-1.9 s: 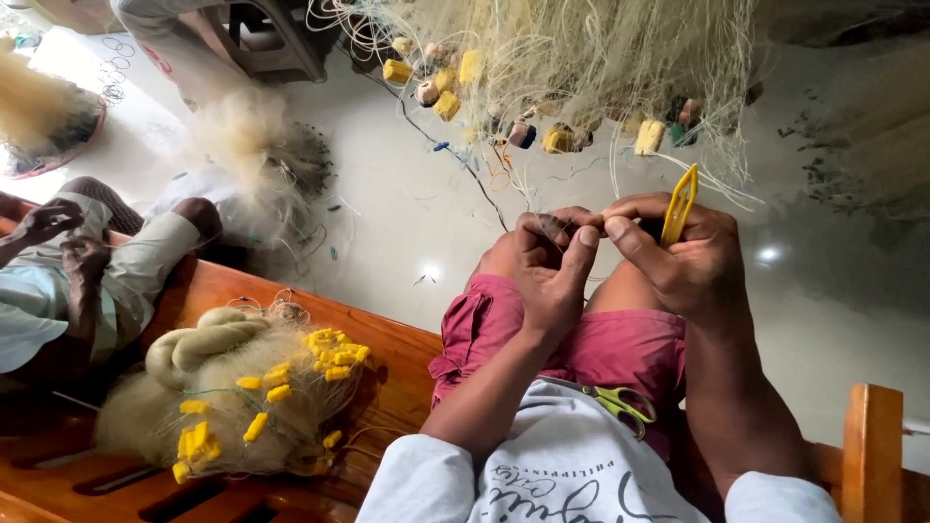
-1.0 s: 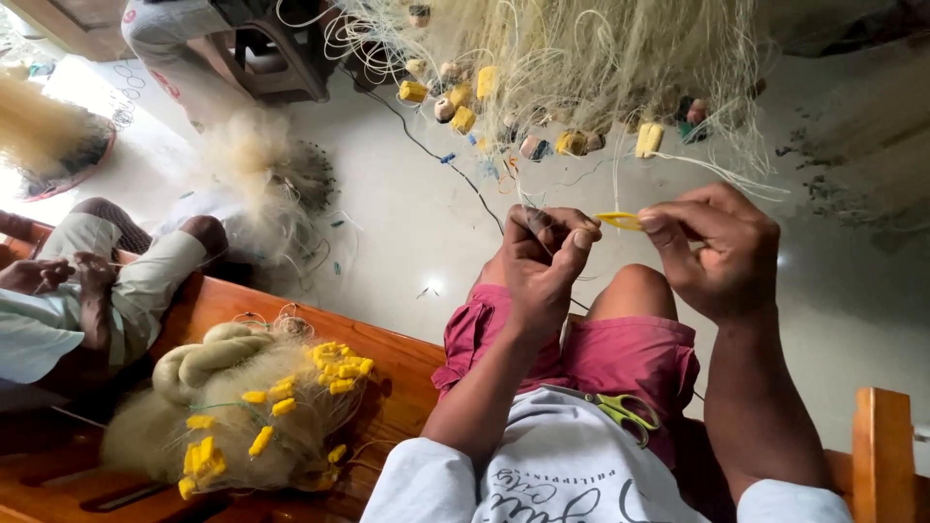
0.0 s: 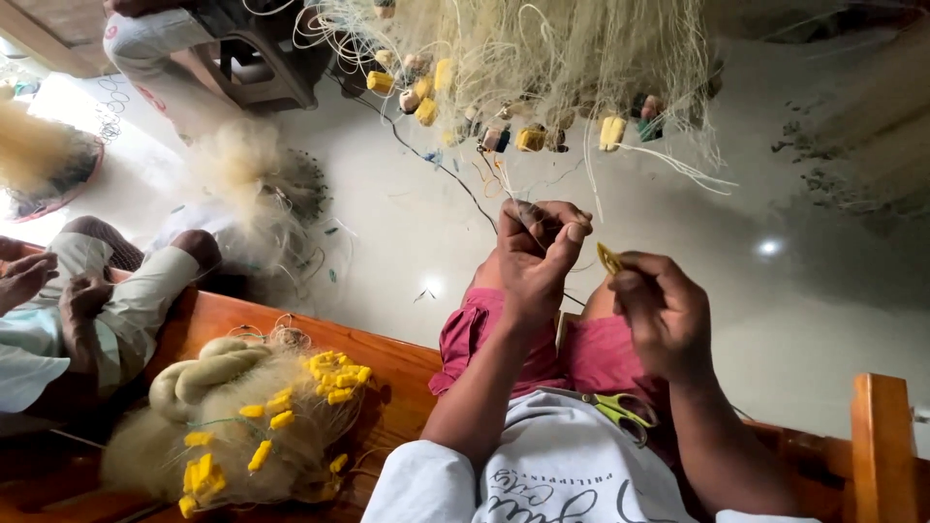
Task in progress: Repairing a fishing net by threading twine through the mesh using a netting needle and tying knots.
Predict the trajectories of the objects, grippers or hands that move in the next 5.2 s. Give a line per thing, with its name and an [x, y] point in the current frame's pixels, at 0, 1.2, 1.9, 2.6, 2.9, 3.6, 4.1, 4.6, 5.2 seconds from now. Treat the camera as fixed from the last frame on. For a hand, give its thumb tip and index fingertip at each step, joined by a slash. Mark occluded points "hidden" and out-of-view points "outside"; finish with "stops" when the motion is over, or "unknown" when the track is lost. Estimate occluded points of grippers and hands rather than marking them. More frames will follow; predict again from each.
yellow netting needle: [612, 263] [816, 380] [626, 286] [729, 402] [771, 275] [695, 225] [623, 241] [706, 201] [792, 282]
pale fishing net with mixed floats: [549, 70] [544, 78] [552, 78] [553, 59] [556, 59] [580, 63] [587, 55] [573, 58] [557, 72]
left hand: [584, 227]/[543, 229] [571, 226]/[534, 233] [588, 229]/[549, 230] [644, 271]/[607, 243] [693, 294]/[641, 247] [666, 293]/[614, 244] [558, 240]/[608, 234] [555, 261]/[547, 241] [565, 240]/[532, 244]
right hand: [619, 276]/[610, 267] [799, 400]/[777, 348] [609, 288]/[616, 311] [699, 412]/[705, 405] [808, 297]/[742, 286] [713, 219]/[728, 207] [626, 254]/[639, 199] [695, 227]/[705, 213] [715, 301]/[679, 275]

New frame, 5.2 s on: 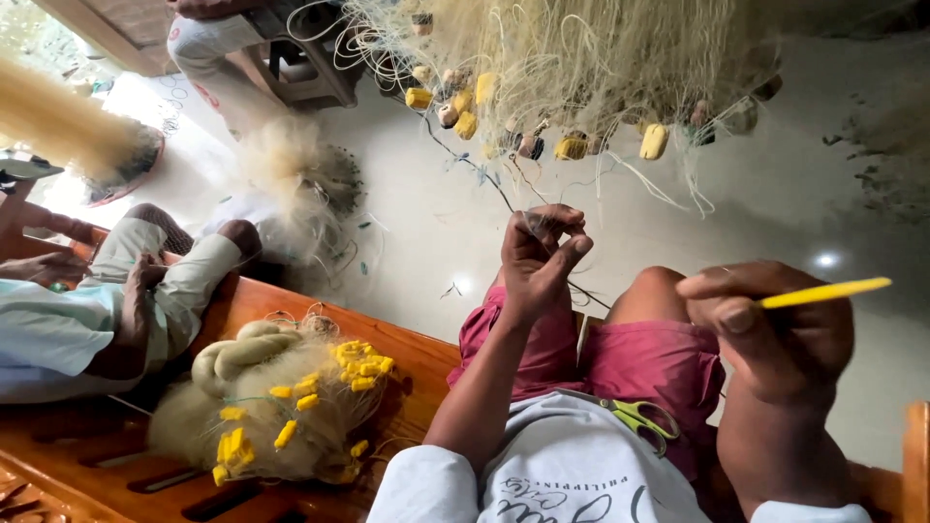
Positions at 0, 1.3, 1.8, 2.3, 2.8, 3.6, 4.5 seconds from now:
yellow netting needle: [806, 296] [611, 226] [651, 384] [705, 388] [805, 351] [647, 180] [675, 305]
left hand: [582, 243]/[549, 245] [528, 214]/[563, 242] [522, 248]/[584, 249] [581, 250]/[558, 252] [570, 217]/[532, 231] [607, 237]/[592, 249] [567, 226]/[539, 236]
right hand: [724, 311]/[690, 283] [624, 222]/[629, 216] [648, 343]/[659, 334] [667, 399]/[640, 374] [737, 318]/[734, 335] [668, 205]/[670, 194] [657, 328]/[649, 311]

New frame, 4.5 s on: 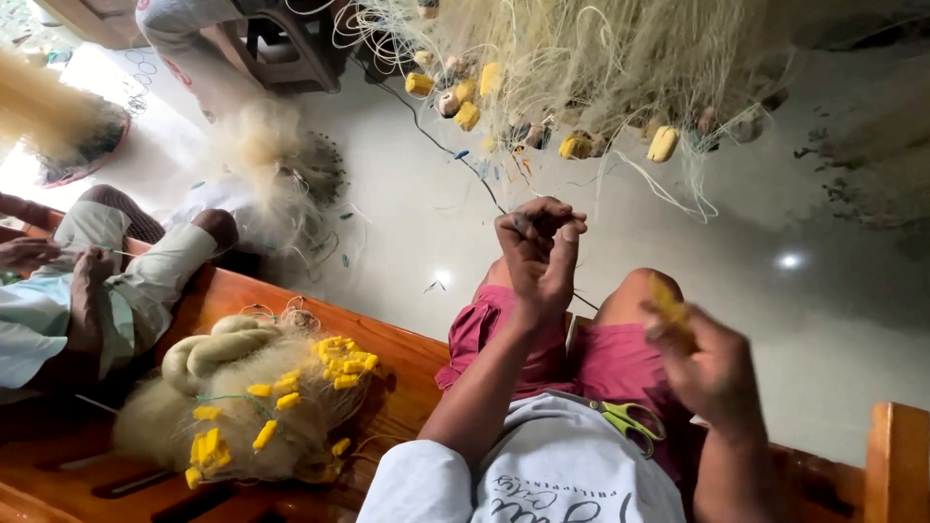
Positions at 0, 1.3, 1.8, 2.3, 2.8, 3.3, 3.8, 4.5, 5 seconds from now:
yellow netting needle: [670, 309] [858, 342] [616, 362] [599, 380] [608, 414] [621, 194] [622, 154] [741, 271] [674, 342]
left hand: [567, 228]/[537, 238] [558, 227]/[537, 240] [546, 233]/[531, 246] [559, 235]/[527, 246] [600, 246]/[539, 244] [545, 179]/[521, 208] [593, 171]/[564, 203] [598, 187]/[555, 197] [562, 211]/[536, 224]
right hand: [652, 332]/[643, 315] [778, 330]/[751, 296] [594, 346]/[579, 327] [575, 362]/[560, 347] [578, 408]/[561, 356] [640, 188]/[640, 177] [601, 165]/[633, 126] [719, 301]/[728, 274] [640, 332]/[630, 319]

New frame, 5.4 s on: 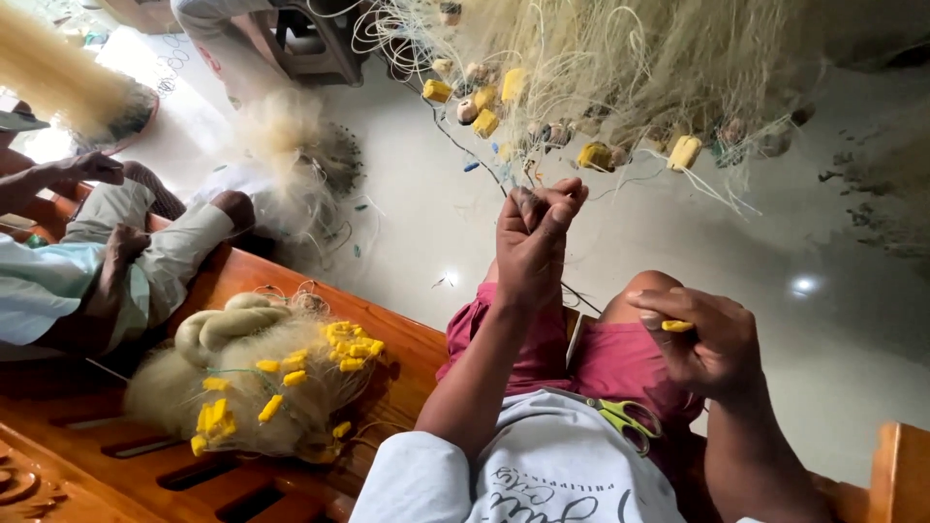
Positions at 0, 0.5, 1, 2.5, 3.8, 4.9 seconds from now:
yellow netting needle: [677, 325] [708, 312] [656, 193] [773, 386] [702, 243] [649, 125]
pale fishing net with mixed floats: [607, 78] [595, 68] [599, 67] [603, 79] [584, 93] [602, 101]
left hand: [563, 208]/[530, 222] [547, 218]/[527, 224] [560, 224]/[538, 227] [569, 215]/[537, 215] [558, 220]/[542, 241] [553, 215]/[536, 236]
right hand: [646, 313]/[633, 304] [674, 306]/[665, 286] [682, 186]/[687, 161] [869, 463]/[789, 435] [662, 243]/[660, 225] [606, 157]/[585, 153]

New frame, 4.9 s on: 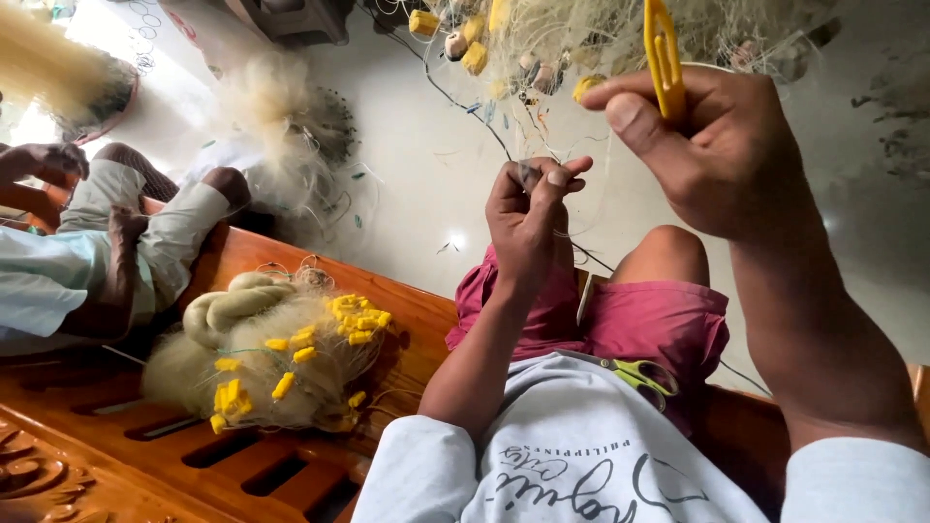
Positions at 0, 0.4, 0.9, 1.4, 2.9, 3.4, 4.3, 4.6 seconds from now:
yellow netting needle: [664, 61] [678, 23] [636, 200] [623, 174] [649, 282] [680, 294] [641, 152] [653, 144]
pale fishing net with mixed floats: [607, 38] [596, 24] [583, 29] [600, 40] [612, 25] [618, 27] [607, 10] outside
left hand: [555, 174]/[538, 199] [559, 162]/[541, 190] [582, 178]/[535, 184] [547, 163]/[530, 192] [601, 139]/[578, 129] [578, 154]/[574, 158] [567, 146]/[555, 167] [592, 137]/[594, 146]
right hand: [614, 105]/[589, 102] [607, 50]/[579, 52] [597, 224]/[575, 197] [642, 174]/[647, 166] [635, 286]/[622, 271] [635, 277]/[616, 267] [660, 156]/[673, 149] [658, 149]/[668, 128]

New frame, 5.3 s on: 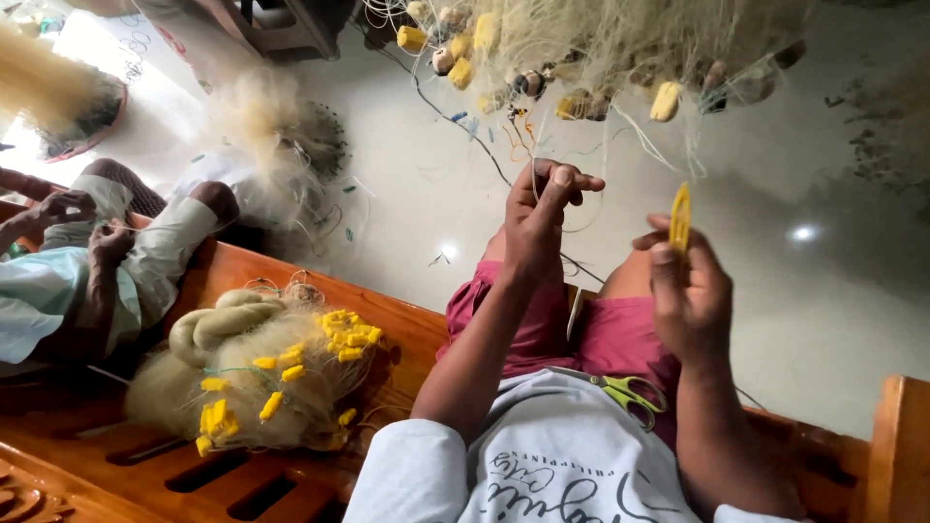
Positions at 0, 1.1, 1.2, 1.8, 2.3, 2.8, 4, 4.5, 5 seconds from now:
yellow netting needle: [679, 225] [616, 237] [625, 198] [619, 168] [849, 275] [642, 320] [630, 249] [670, 292] [719, 327]
pale fishing net with mixed floats: [599, 52] [578, 68] [578, 62] [591, 41] [605, 49] [614, 67] [600, 35] [611, 41] [622, 48]
left hand: [568, 170]/[567, 184] [549, 184]/[547, 203] [549, 177]/[547, 197] [572, 166]/[573, 175] [565, 178]/[574, 190] [586, 206]/[571, 208] [593, 179]/[591, 175] [600, 183]/[577, 183] [614, 193]/[588, 198]
right hand: [661, 247]/[653, 226] [640, 243]/[642, 216] [641, 202]/[658, 183] [623, 181]/[639, 140] [794, 293]/[766, 256] [613, 325]/[601, 314] [588, 262]/[589, 257] [631, 291]/[628, 272] [655, 301]/[642, 292]

